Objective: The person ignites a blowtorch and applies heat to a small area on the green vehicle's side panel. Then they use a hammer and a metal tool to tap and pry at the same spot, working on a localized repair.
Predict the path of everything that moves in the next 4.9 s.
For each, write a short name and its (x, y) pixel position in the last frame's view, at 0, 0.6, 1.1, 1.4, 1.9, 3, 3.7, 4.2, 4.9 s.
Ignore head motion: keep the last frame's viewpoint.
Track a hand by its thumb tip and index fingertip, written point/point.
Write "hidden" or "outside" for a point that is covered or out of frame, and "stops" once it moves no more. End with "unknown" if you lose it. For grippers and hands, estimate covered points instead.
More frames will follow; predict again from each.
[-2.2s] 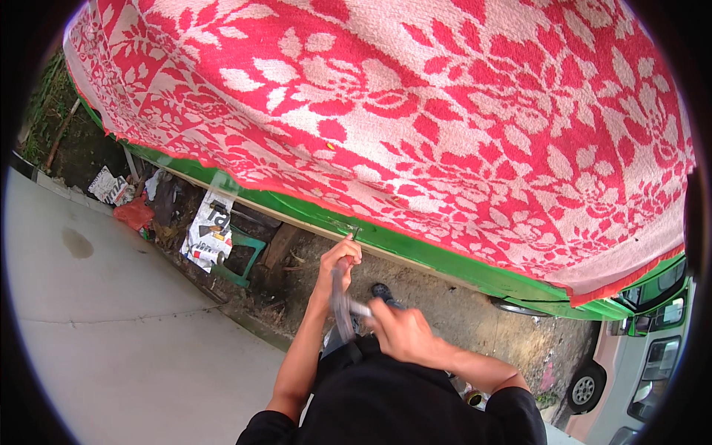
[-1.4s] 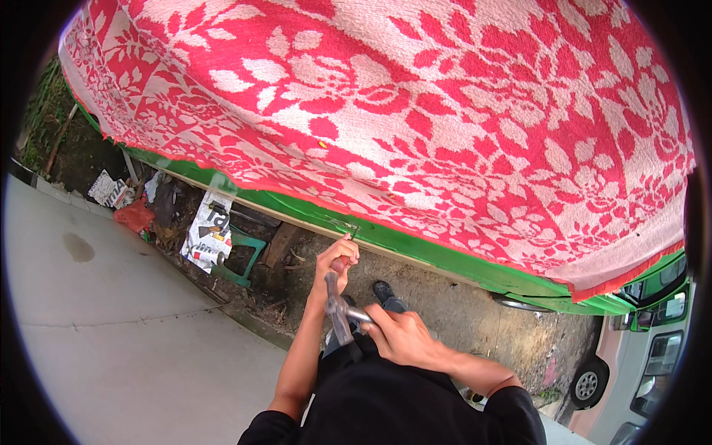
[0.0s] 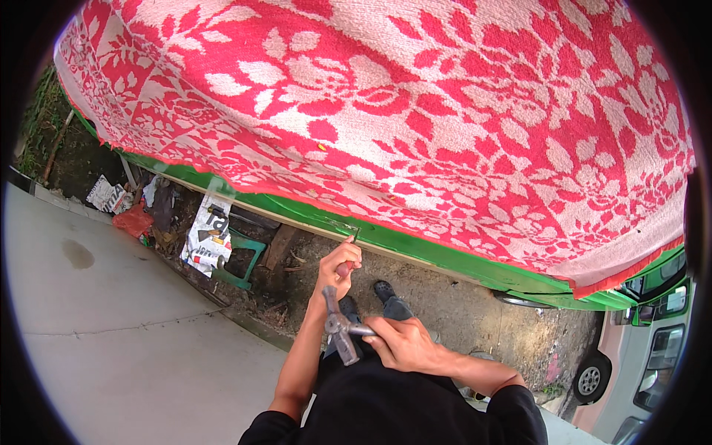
metal hammer: (339, 326) (337, 313) (354, 305) (344, 310) (337, 320) (339, 315) (341, 310) (343, 316) (333, 323)
left hand: (356, 263)/(355, 263) (356, 261)/(355, 262) (360, 264)/(356, 261) (359, 262)/(358, 262) (357, 263)/(357, 263) (356, 264)/(354, 264) (358, 266)/(357, 265) (360, 281)/(361, 276) (359, 273)/(357, 275)
right hand: (364, 336)/(371, 325) (360, 332)/(368, 323) (376, 326)/(385, 319) (367, 332)/(374, 323) (361, 341)/(367, 328) (361, 339)/(370, 329) (364, 332)/(372, 324) (365, 337)/(373, 327) (354, 345)/(363, 336)

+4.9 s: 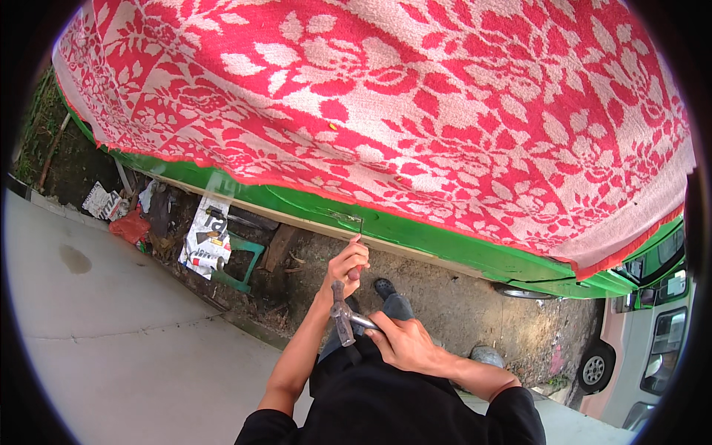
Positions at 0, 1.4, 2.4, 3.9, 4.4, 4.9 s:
metal hammer: (343, 313) (352, 312) (368, 302) (429, 283) (418, 274) (431, 274)
red-handled screwdriver: (356, 264) (355, 266) (368, 257) (391, 255) (385, 247) (397, 251)
left hand: (365, 263)/(364, 265) (366, 271)/(364, 267) (373, 264)/(375, 256) (393, 258)/(397, 252) (386, 255)/(391, 247) (395, 259)/(402, 251)
right hand: (366, 334)/(373, 324) (372, 332)/(380, 325) (388, 322)/(393, 315) (440, 296)/(435, 287) (437, 287)/(433, 281) (441, 288)/(439, 283)

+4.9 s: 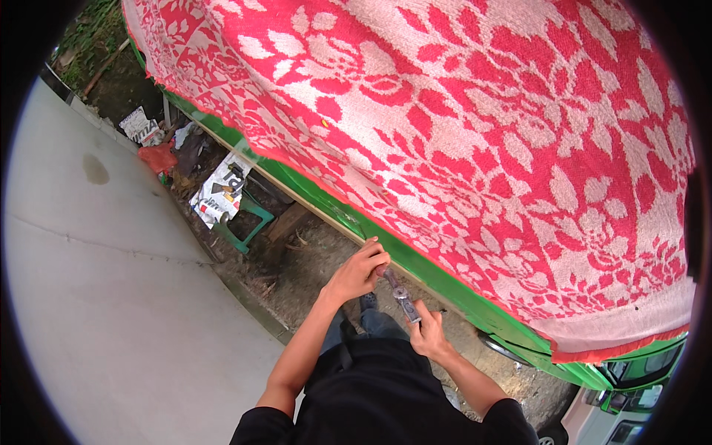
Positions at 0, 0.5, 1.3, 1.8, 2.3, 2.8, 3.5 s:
metal hammer: (402, 297) (401, 298) (403, 296) (406, 312) (408, 302) (406, 304) (391, 312)
red-handled screwdriver: (378, 264) (375, 254) (378, 256) (371, 255) (373, 254) (369, 253) (367, 253)
left hand: (374, 270)/(382, 265) (388, 256)/(377, 257) (394, 249)/(380, 259) (390, 247)/(375, 258) (390, 243)/(374, 257) (388, 243)/(373, 254) (382, 244)/(369, 256)
right hand: (406, 315)/(407, 309) (406, 318)/(407, 311) (404, 318)/(407, 312) (408, 319)/(403, 312) (410, 319)/(406, 310) (407, 320)/(403, 310) (392, 322)/(393, 312)

